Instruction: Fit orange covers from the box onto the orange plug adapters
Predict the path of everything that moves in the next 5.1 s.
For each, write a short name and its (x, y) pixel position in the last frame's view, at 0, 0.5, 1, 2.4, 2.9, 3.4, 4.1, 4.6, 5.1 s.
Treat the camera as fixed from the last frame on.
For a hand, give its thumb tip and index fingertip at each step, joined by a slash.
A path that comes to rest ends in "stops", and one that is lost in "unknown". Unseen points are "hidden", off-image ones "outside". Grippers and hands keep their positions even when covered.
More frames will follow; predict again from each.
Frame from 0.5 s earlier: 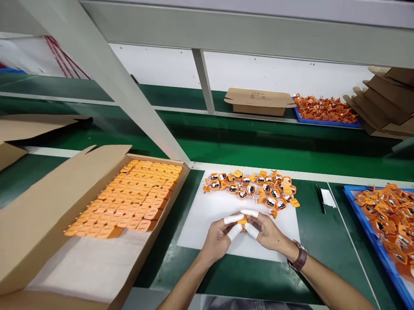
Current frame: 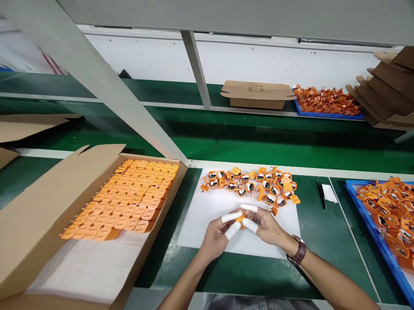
left hand: (241, 225)/(243, 214) (242, 230)/(242, 209) (241, 225)/(244, 215) (241, 222)/(243, 207) (240, 222)/(243, 209) (241, 220)/(242, 209) (238, 217)/(238, 206) (241, 219)/(241, 207) (241, 219)/(242, 209)
right hand: (243, 222)/(238, 208) (244, 221)/(241, 206) (244, 222)/(241, 208) (247, 227)/(240, 215) (251, 225)/(241, 218) (249, 222)/(244, 216) (250, 221)/(241, 212) (251, 219)/(246, 213) (252, 223)/(243, 217)

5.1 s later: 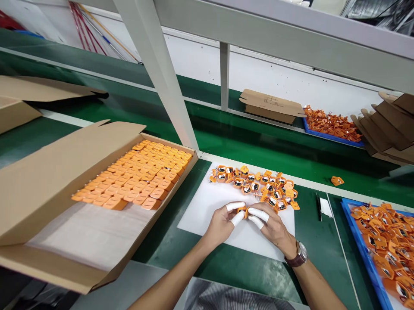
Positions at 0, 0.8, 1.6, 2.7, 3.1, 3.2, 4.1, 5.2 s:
orange plug adapter: (245, 212) (244, 210) (245, 215) (245, 218) (245, 218) (245, 219) (244, 219) (137, 200)
orange plug adapter: (337, 181) (337, 181) (337, 181) (337, 181) (293, 168) (289, 167) (220, 188) (225, 188)
left hand: (245, 214)/(245, 205) (243, 214)/(244, 204) (244, 220)/(247, 211) (245, 221)/(245, 212) (245, 220)/(247, 212) (245, 219)/(248, 214) (244, 221)/(249, 214) (148, 206)/(140, 191)
right hand: (254, 219)/(249, 210) (252, 218)/(247, 207) (247, 220)/(245, 209) (252, 221)/(247, 209) (290, 170)/(292, 162) (284, 168)/(285, 163) (235, 193)/(225, 186) (256, 233)/(244, 222)

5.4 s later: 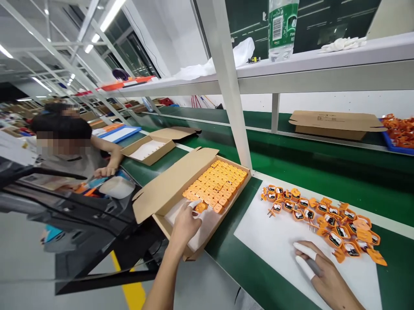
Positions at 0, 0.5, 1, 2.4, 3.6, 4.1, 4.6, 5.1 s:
orange plug adapter: (276, 208) (276, 208) (276, 208) (294, 231) (302, 235) (301, 239) (293, 243) (294, 245)
left hand: (201, 211)/(200, 202) (199, 212)/(202, 205) (242, 210)/(246, 201) (302, 244)/(302, 227) (306, 234)/(304, 227) (303, 243)/(304, 231) (295, 248)/(297, 236) (295, 247)/(298, 239)
right hand: (315, 276)/(296, 251) (310, 269)/(297, 251) (302, 257)/(292, 248) (316, 250)/(314, 242) (313, 248)/(310, 235) (308, 249)/(306, 238) (299, 250)/(295, 234) (298, 248)/(294, 236)

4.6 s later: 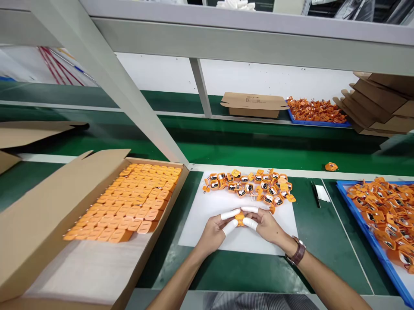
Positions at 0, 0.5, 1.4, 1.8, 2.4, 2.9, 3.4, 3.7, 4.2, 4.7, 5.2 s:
orange plug adapter: (331, 167) (331, 167) (331, 167) (331, 167) (331, 167) (331, 167) (331, 167) (272, 164) (301, 189) (291, 202) (289, 206)
left hand: (239, 223)/(241, 211) (239, 222)/(242, 213) (242, 227)/(242, 216) (241, 224)/(241, 214) (242, 225)/(243, 215) (243, 224)/(243, 214) (238, 220)/(238, 211) (237, 221)/(235, 209) (236, 222)/(236, 212) (240, 224)/(239, 213) (234, 213)/(236, 206)
right hand: (243, 222)/(239, 210) (242, 221)/(239, 212) (240, 225)/(239, 218) (243, 223)/(237, 214) (242, 223)/(238, 212) (242, 220)/(238, 212) (276, 183)/(267, 170) (277, 167)/(268, 159) (302, 194)/(299, 178) (291, 211)/(291, 191) (274, 243)/(263, 231)

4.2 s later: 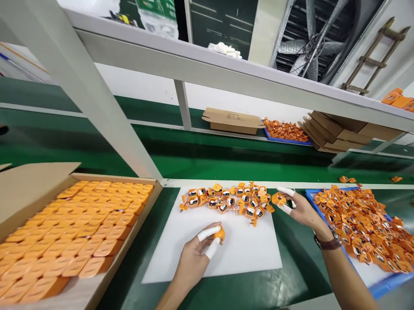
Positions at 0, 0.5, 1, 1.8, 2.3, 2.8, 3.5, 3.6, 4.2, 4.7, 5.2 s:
orange plug adapter: (219, 233) (222, 234) (220, 233) (226, 239) (228, 239) (228, 238) (228, 239) (228, 239) (222, 241) (216, 233) (214, 234)
orange plug adapter: (279, 199) (271, 213) (269, 217) stops
left hand: (218, 241)/(218, 230) (223, 242)/(221, 230) (216, 231)/(217, 223) (227, 246)/(227, 230) (227, 244)/(228, 234) (225, 245)/(229, 236) (226, 246)/(230, 237) (226, 246)/(230, 237) (221, 242)/(222, 231) (212, 230)/(214, 223) (217, 239)/(217, 226)
right hand: (280, 204)/(277, 189) (271, 222)/(270, 202) (258, 256)/(247, 245) (232, 241)/(227, 227) (229, 246)/(224, 235) (226, 248)/(228, 240) (230, 247)/(226, 240) (230, 246)/(225, 236) (234, 241)/(229, 229) stops

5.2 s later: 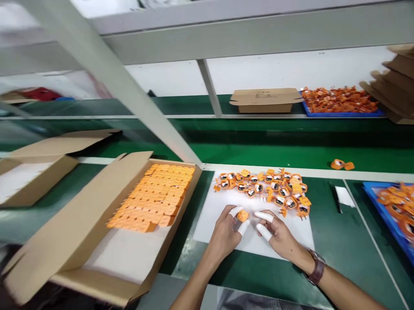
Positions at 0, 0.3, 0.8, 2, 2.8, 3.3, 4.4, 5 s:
orange plug adapter: (243, 215) (157, 215) (151, 228) hidden hidden hidden hidden hidden
orange plug adapter: (339, 164) (339, 164) (339, 164) (339, 164) (270, 204) (257, 216) (251, 220) (253, 217)
left hand: (245, 220)/(245, 209) (164, 219)/(155, 207) (142, 243)/(151, 235) (248, 220)/(260, 222) (262, 219)/(266, 206) (256, 216)/(263, 209) (252, 223)/(256, 212) (253, 223)/(256, 215)
right hand: (260, 227)/(255, 216) (262, 227)/(256, 214) (261, 230)/(256, 217) (315, 183)/(309, 176) (276, 205)/(267, 193) (267, 224)/(258, 211) (257, 226)/(254, 209) (256, 225)/(251, 213)

